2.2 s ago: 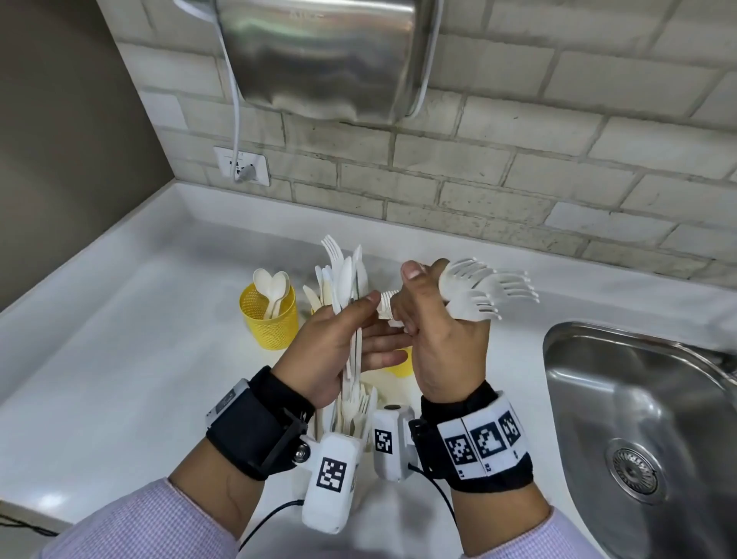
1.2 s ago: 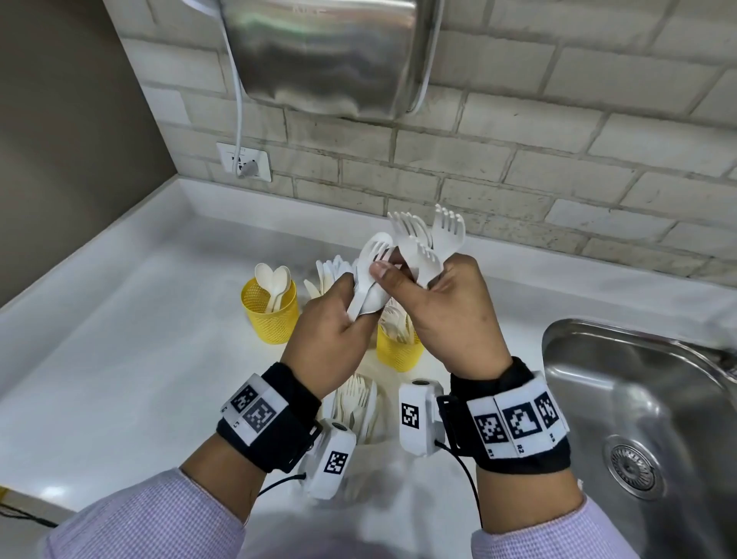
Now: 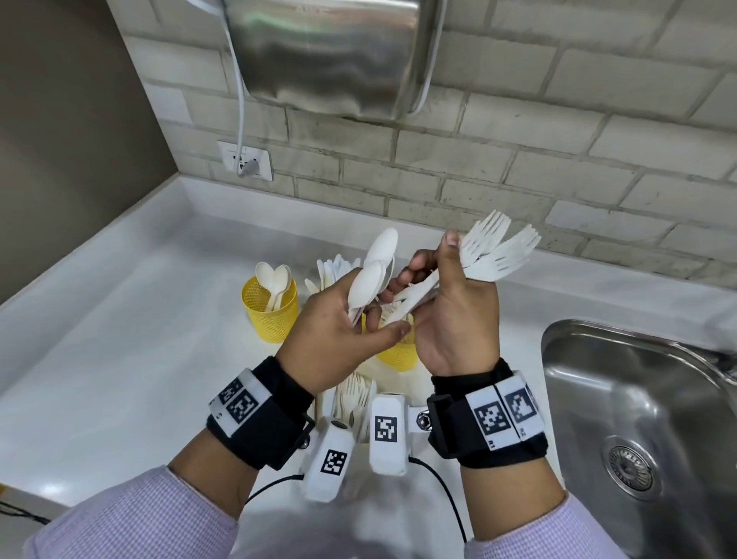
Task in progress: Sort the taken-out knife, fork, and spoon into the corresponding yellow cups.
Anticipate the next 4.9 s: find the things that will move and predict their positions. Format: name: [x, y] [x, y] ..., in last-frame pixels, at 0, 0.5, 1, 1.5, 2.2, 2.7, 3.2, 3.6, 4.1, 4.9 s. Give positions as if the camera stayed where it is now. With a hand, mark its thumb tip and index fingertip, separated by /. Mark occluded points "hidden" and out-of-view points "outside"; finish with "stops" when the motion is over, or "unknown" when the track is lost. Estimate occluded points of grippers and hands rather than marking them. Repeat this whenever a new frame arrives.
bunch of white plastic forks: [466, 263] [463, 273] [448, 271] [425, 294] [409, 283] [368, 259] [375, 247] [369, 268] [370, 278] [369, 286]
bunch of white plastic spoons: [371, 279] [390, 279] [394, 295] [391, 308] [384, 300] [347, 277] [359, 271] [410, 254] [500, 254] [408, 291]
left hand: [406, 325]/[389, 303] [423, 325]/[405, 300] [406, 321]/[389, 331] [405, 340]/[402, 350] [399, 322]/[408, 331] [367, 299]/[371, 316] [377, 302]/[382, 293] [372, 310]/[372, 318] [381, 300]/[382, 308] [380, 309]/[374, 325]
right hand: [447, 233]/[427, 251] [430, 242]/[422, 271] [411, 250]/[375, 274] [445, 238]/[430, 241] [453, 229]/[424, 231] [358, 286]/[369, 281] [337, 273]/[369, 285] [413, 241]/[419, 246] [481, 224]/[484, 232] [378, 256]/[391, 292]

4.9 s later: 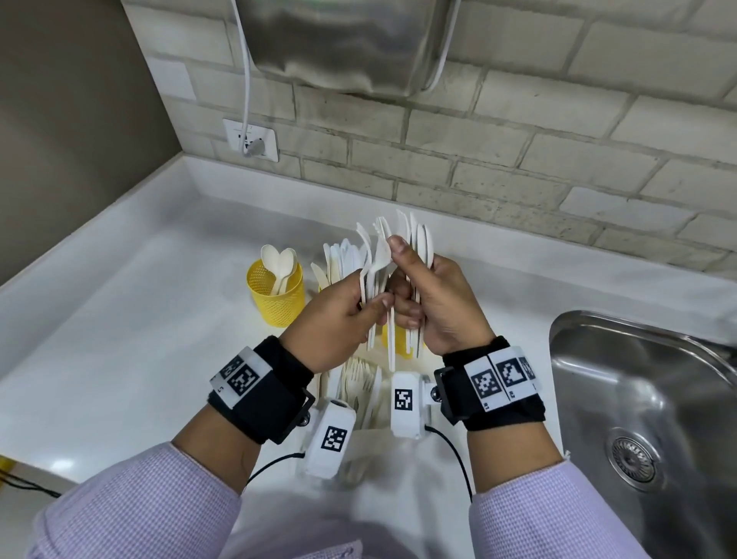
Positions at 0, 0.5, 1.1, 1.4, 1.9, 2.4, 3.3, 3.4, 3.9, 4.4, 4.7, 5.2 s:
bunch of white plastic forks: [378, 271] [429, 259] [439, 266] [438, 280] [425, 299] [415, 303] hidden hidden hidden hidden hidden hidden
bunch of white plastic spoons: [419, 277] [468, 260] [479, 263] [473, 281] [473, 307] [460, 330] [422, 321] [420, 319] [406, 316] [407, 317] stops
left hand: [389, 295]/[382, 311] [426, 286]/[414, 288] [437, 292]/[421, 293] [440, 317]/[419, 311] [420, 295]/[428, 264] [399, 342]/[392, 291] [418, 292]/[408, 275] [422, 295]/[409, 279] [407, 292]/[403, 273] [411, 296]/[402, 264] [407, 300]/[399, 267] [400, 282]/[409, 283]
right hand: [389, 240]/[401, 277] [417, 257]/[429, 265] [440, 254]/[457, 266] [439, 279]/[457, 289] [445, 298]/[451, 301] [438, 324]/[442, 325] [430, 288]/[388, 292] [429, 289]/[385, 299] [417, 290]/[401, 299] [423, 291]/[408, 297] [425, 287]/[414, 290] [425, 293]/[409, 302]

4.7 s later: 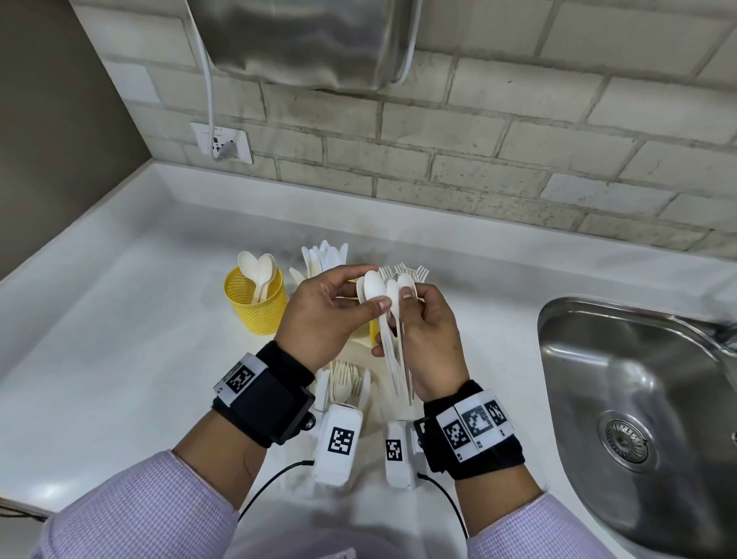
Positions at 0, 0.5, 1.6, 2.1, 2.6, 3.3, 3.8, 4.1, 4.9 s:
bunch of white plastic spoons: [389, 320] [392, 322] [296, 253] [254, 222] [209, 234] [245, 270] [245, 270] [245, 270] hidden
clear plastic cutlery bag: [357, 409] [357, 409] [357, 409] [357, 409] [357, 409] [357, 409] [357, 409] [357, 409] [310, 454]
left hand: [387, 302]/[378, 268] [379, 284]/[388, 285] [303, 236]/[305, 236] [295, 233]/[283, 212] [237, 242]/[225, 233] [256, 285]/[241, 264] [254, 302]/[259, 301] [259, 297]/[250, 283] [306, 431]/[294, 436]
right hand: [405, 287]/[395, 291] [406, 292]/[391, 303] [313, 251]/[302, 227] [278, 270]/[271, 278] [279, 307]/[278, 293] [334, 329]/[325, 320] [331, 330]/[323, 323] [317, 320]/[312, 306] [353, 430]/[374, 461]

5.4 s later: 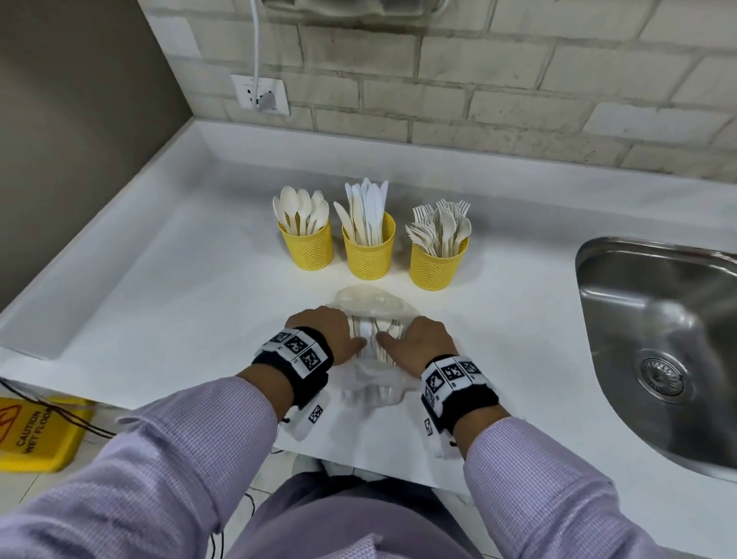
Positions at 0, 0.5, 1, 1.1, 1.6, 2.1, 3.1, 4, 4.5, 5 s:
bunch of mixed plastic cutlery: [371, 337] [373, 327] [379, 325] [377, 324] [375, 319] [371, 307] [400, 281] [400, 262] [390, 258] [393, 254]
clear plastic cutlery bag: [372, 346] [372, 344] [376, 343] [375, 342] [372, 336] [377, 329] [369, 342] stops
left hand: [365, 337]/[339, 328] [368, 342]/[354, 344] [379, 337]/[360, 341] [377, 336]/[358, 342] [385, 339]/[373, 337] [376, 335]/[375, 333] [417, 316]/[414, 299] [427, 272]/[417, 256] [426, 277]/[425, 260] [425, 275]/[434, 257]
right hand: [378, 333]/[401, 344] [384, 338]/[397, 336] [391, 335]/[403, 323] [389, 338]/[398, 332] [383, 333]/[384, 317] [406, 322]/[396, 297] [394, 255]/[403, 239] [369, 320]/[365, 322] [367, 311]/[372, 301] [378, 317]/[377, 299]

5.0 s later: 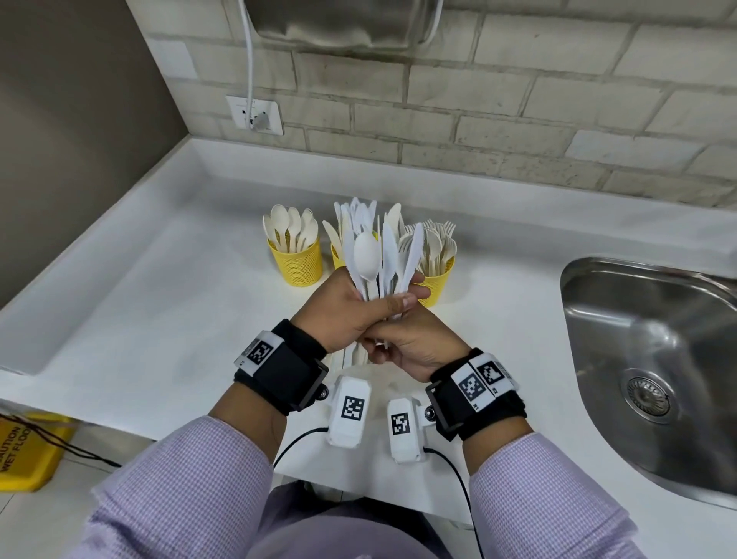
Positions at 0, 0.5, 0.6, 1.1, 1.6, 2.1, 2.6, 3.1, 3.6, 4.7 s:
bunch of mixed plastic cutlery: [377, 274] [360, 254] [351, 254] [342, 241] [290, 228] [278, 227] [282, 223] [277, 221] [275, 223] [285, 225]
bunch of white plastic knives: hidden hidden hidden hidden hidden [292, 214] [333, 162] [343, 155] [321, 160] [358, 155]
left hand: [407, 295]/[417, 277] [379, 268]/[388, 260] [372, 262]/[379, 252] [366, 256]/[372, 236] [309, 244]/[320, 233] [298, 243]/[302, 253] [296, 237]/[310, 237] [293, 232]/[315, 220] [290, 233]/[313, 223] [300, 236]/[321, 229]
right hand: [362, 336]/[361, 318] [350, 335]/[352, 321] [356, 331]/[358, 316] [341, 302]/[340, 297] [331, 203]/[333, 192] [295, 206]/[301, 206] [355, 141]/[355, 139] [345, 136]/[336, 139] [319, 153]/[316, 156] [344, 131]/[342, 135]

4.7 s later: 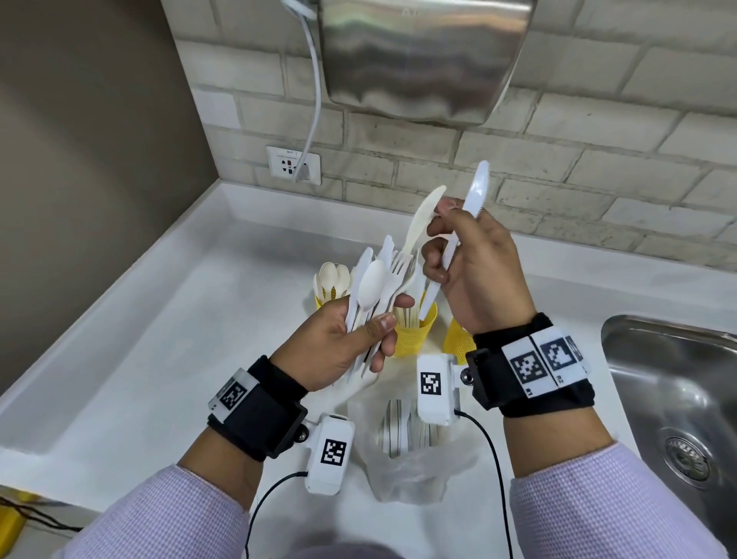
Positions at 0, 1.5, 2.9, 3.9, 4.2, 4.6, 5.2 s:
bunch of mixed plastic cutlery: [371, 300] [367, 284] [371, 286] [377, 285] stops
bunch of white plastic knives: [457, 234] [438, 223] [505, 209] [455, 221] [482, 208] [472, 212] [560, 217]
left hand: [389, 314]/[408, 305] [373, 302]/[381, 305] [363, 309]/[371, 310] [370, 307]/[381, 302] [371, 309]/[384, 301] [370, 312]/[376, 310] [376, 302]/[377, 300]
right hand: [445, 210]/[440, 213] [404, 236]/[407, 241] [509, 189]/[492, 190] [409, 239]/[412, 243] [448, 215]/[453, 218] [441, 217]/[446, 230] [562, 199]/[547, 198]

